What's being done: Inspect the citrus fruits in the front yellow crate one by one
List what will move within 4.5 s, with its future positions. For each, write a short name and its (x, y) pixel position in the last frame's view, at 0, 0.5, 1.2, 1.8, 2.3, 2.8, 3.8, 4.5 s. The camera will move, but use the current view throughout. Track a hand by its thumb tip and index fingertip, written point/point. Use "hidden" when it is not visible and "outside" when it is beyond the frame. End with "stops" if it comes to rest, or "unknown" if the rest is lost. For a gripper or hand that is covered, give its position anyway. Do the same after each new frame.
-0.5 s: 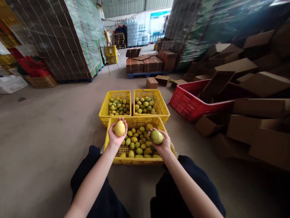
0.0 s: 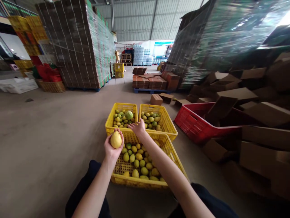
yellow lemon: (116, 140) (116, 141) (140, 154) (125, 176) stops
large yellow-green citrus fruit: hidden hidden hidden hidden hidden (146, 155) (171, 161) (161, 154)
left hand: (113, 135)/(114, 129) (114, 137)/(116, 131) (142, 142)/(145, 143) (127, 152)/(127, 151) (130, 157)/(127, 155) (147, 150)/(144, 156) (135, 168)/(137, 168) (143, 148)/(139, 140)
right hand: (137, 121)/(134, 122) (155, 145)/(153, 145) (170, 149)/(169, 144) (170, 153)/(169, 149) (158, 159)/(158, 158) (159, 155)/(156, 155) (168, 152)/(165, 154) (160, 149)/(158, 148)

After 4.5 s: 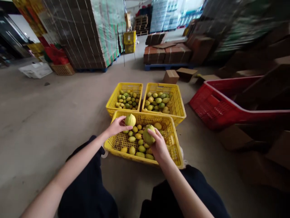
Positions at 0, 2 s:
large yellow-green citrus fruit: (149, 134) (140, 137)
pale yellow-green lemon: (130, 121) (128, 133)
left hand: (132, 127)/(131, 120) (128, 122)/(130, 127)
right hand: (148, 129)/(148, 129) (142, 127)/(139, 128)

